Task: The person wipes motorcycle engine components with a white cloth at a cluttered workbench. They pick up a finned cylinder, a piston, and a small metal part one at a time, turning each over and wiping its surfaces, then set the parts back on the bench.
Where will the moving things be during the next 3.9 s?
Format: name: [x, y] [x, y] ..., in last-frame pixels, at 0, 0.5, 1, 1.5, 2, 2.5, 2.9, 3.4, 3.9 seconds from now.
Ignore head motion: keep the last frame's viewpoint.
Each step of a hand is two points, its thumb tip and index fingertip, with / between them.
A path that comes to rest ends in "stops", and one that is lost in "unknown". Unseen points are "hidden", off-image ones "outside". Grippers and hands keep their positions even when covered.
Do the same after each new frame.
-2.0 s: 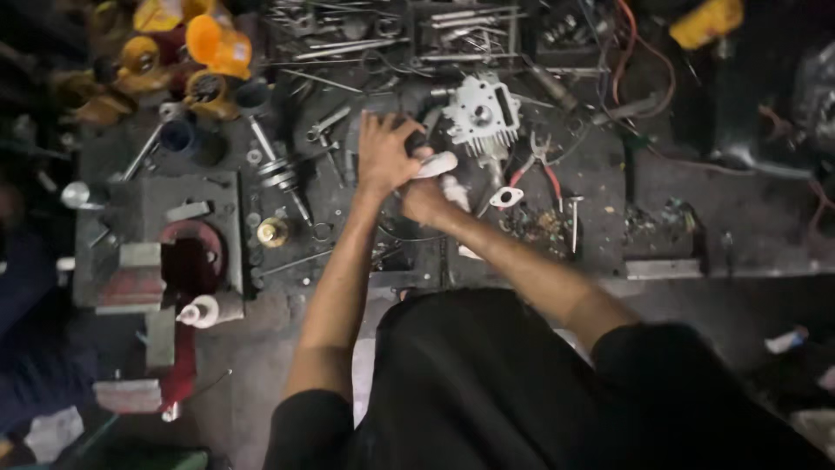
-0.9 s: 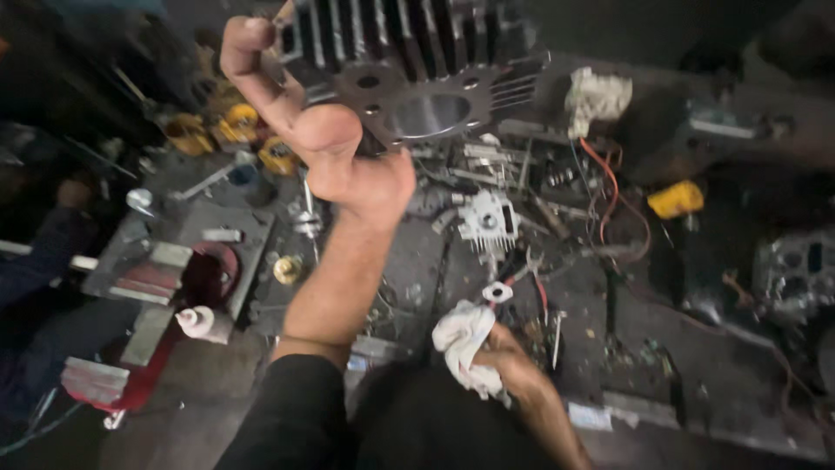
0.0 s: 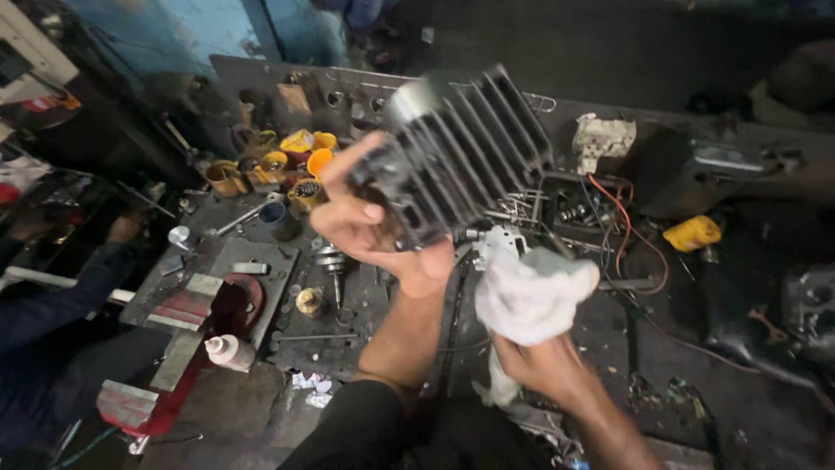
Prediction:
black finned engine cylinder: [450, 157] [468, 229] [429, 227] [376, 215] [384, 213] [426, 212] [424, 212] [391, 257] [446, 298]
white cloth rag: [528, 298] [464, 337] [442, 319] [415, 287] [441, 250] [478, 246] [478, 230] [515, 287] [516, 289]
left hand: [446, 252]/[362, 199] [461, 289]/[406, 254] [444, 297]/[354, 255] [402, 270]/[318, 238] [414, 252]/[330, 227] [460, 252]/[374, 228] [451, 261]/[363, 228] [317, 236]/[374, 156] [388, 239]/[474, 187]
right hand: [505, 325]/[494, 300] [451, 310]/[445, 288] [427, 326]/[413, 283] [400, 312]/[382, 269] [411, 295]/[403, 262] [426, 297]/[419, 273] [421, 298]/[413, 265] [520, 332]/[510, 254] [511, 353]/[479, 330]

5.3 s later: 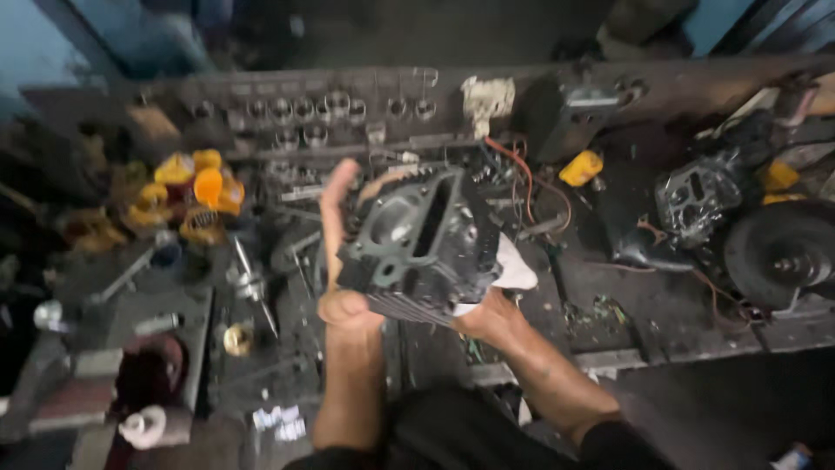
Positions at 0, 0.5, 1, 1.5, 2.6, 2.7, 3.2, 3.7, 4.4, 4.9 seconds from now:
black finned engine cylinder: [420, 245] [377, 295] [359, 295] [329, 297] [110, 342] [110, 349] [29, 428] outside outside outside
white cloth rag: [511, 270] [437, 402] [432, 320] [416, 344] [410, 203] [409, 198] [405, 174] stops
white plastic squeeze bottle: [154, 428] [154, 428] [154, 428] [154, 428] [154, 428] [154, 428] [154, 428] [154, 428] [154, 428] [279, 182]
left hand: [358, 301]/[348, 164] [349, 293]/[296, 195] [307, 350]/[291, 211] [322, 352]/[242, 263] [79, 459]/[69, 338] [86, 463]/[59, 352] outside outside outside outside
right hand: [423, 303]/[414, 271] [429, 344]/[405, 299] [405, 356]/[390, 346] [365, 377]/[351, 361] [401, 135]/[387, 116] unknown

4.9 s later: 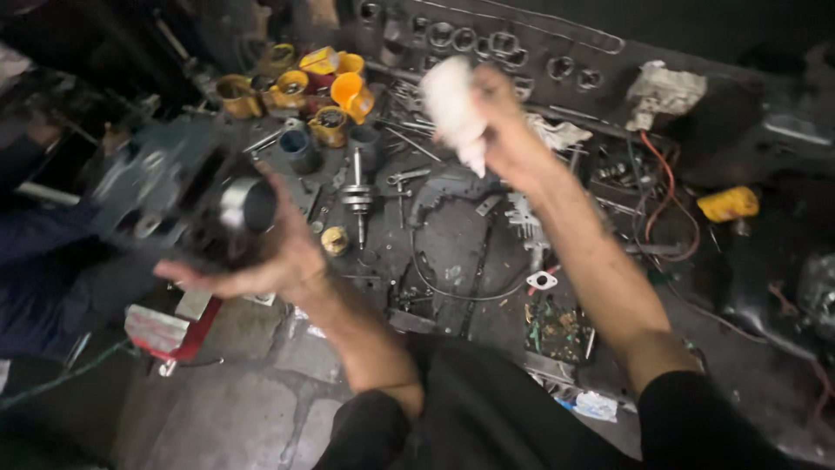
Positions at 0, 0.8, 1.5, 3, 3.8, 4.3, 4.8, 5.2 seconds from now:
black finned engine cylinder: [183, 196] [506, 135] [493, 138] [510, 133] [401, 139] [381, 135] [478, 115] [482, 116]
white plastic squeeze bottle: [455, 110] [645, 86] [606, 91] [633, 120] [622, 205] [661, 258] [655, 268] [655, 268]
left hand: [171, 272]/[162, 203] [442, 131]/[488, 110] [431, 139]/[478, 111] [454, 135]/[510, 108] [400, 166]/[446, 115] [372, 159]/[418, 103] [431, 115]/[456, 94] [448, 113]/[462, 96]
right hand: [469, 99]/[459, 82] [664, 128]/[690, 13] [613, 132]/[661, 17] [610, 168]/[696, 82] [630, 221]/[614, 180] [620, 253]/[615, 248] [545, 221]/[547, 204] [499, 203]/[499, 165]

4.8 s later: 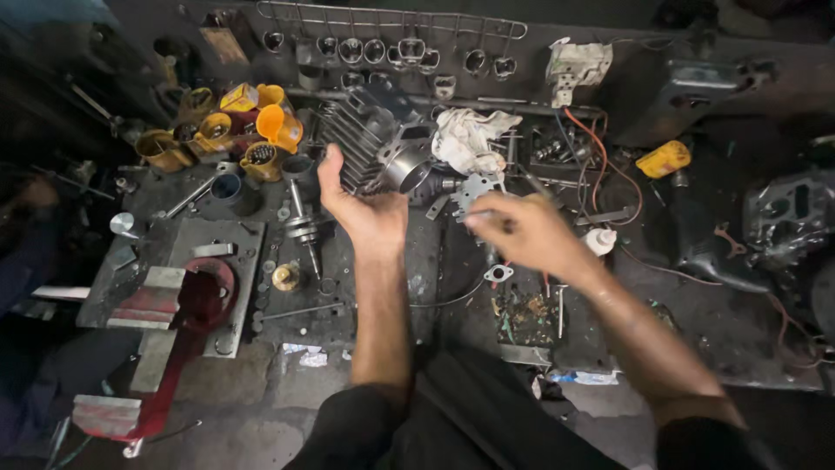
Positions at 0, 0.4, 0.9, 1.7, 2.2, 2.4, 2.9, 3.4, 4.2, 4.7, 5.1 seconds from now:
left hand: [325, 148]/[349, 121] [344, 141]/[357, 121] [353, 149]/[322, 125] [340, 148]/[357, 134] [343, 141]/[362, 127] [335, 144]/[355, 125] [329, 144]/[349, 121] [326, 139]/[345, 116] [333, 145]/[338, 111] [335, 142]/[354, 116] [337, 144]/[356, 119]
right hand: [471, 224]/[469, 207] [422, 217]/[414, 179] [416, 202]/[405, 191] [412, 222]/[401, 165] [422, 219]/[399, 182] [435, 212]/[413, 158] [415, 213]/[401, 183] [414, 211]/[406, 156] [412, 202]/[398, 170] [427, 202]/[413, 148] [418, 192]/[406, 148]

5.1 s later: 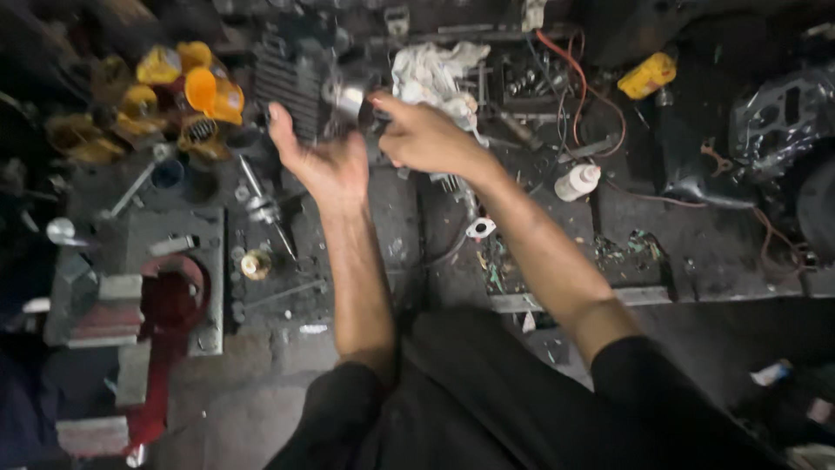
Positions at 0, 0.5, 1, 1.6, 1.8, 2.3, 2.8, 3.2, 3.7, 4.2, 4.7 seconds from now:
black finned engine cylinder: [313, 81] [293, 116] [343, 119] [351, 197] [358, 230] [353, 235] [355, 234] [403, 230] [395, 228] [372, 215] [380, 214]
white cloth rag: [437, 81] [437, 81] [437, 81] [437, 81] [437, 81] [437, 81] [437, 81] [437, 81] [437, 81] [437, 81] [422, 74]
left hand: [272, 113]/[290, 77] [360, 171]/[280, 152] [330, 182]/[408, 189] [327, 260]/[438, 193] [329, 260]/[438, 200] [318, 274]/[411, 226] [330, 270]/[412, 214] [371, 280]/[427, 224] [403, 274]/[382, 240] [390, 258]/[340, 219] [383, 244]/[339, 214]
right hand: [379, 155]/[357, 104] [518, 212]/[471, 163] [394, 240]/[364, 184] [415, 242]/[398, 213] [396, 256]/[382, 232] [387, 266]/[381, 242] [407, 265]/[388, 234] [450, 194]/[426, 178] [401, 223]/[413, 181] [358, 212]/[357, 159] [423, 81]/[423, 32]

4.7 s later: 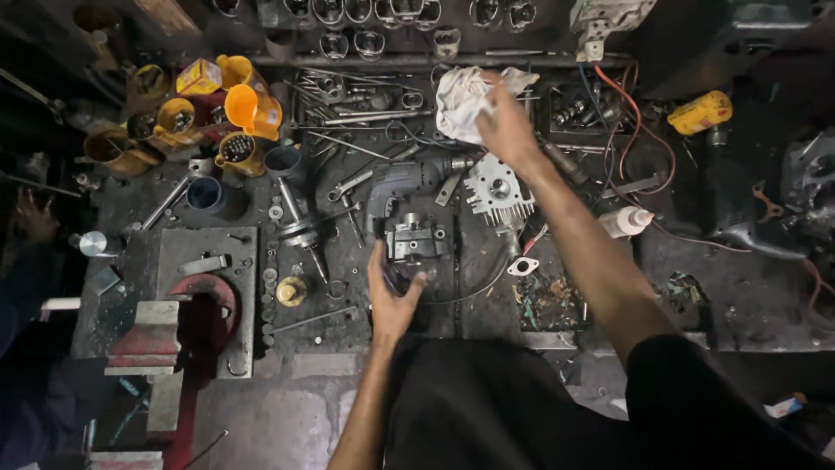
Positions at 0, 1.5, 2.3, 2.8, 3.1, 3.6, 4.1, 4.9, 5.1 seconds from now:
white cloth rag: [470, 102] [406, 261] [444, 297] [537, 254] [521, 253] [582, 263] [555, 261] [423, 246] [461, 255]
left hand: [420, 276]/[377, 243] [472, 276]/[470, 267] [500, 314]/[518, 272] [574, 299]/[584, 239] [577, 311]/[591, 246] [546, 333]/[580, 281] [496, 281]/[495, 233] [375, 232]/[421, 211] [445, 262]/[464, 239]
right hand: [475, 113]/[481, 65] [448, 324]/[427, 292] [461, 299]/[432, 259] [541, 231]/[512, 190] [568, 226]/[536, 183] [645, 225]/[601, 173] [612, 229]/[538, 181] [531, 239]/[518, 224] [495, 275]/[496, 225]

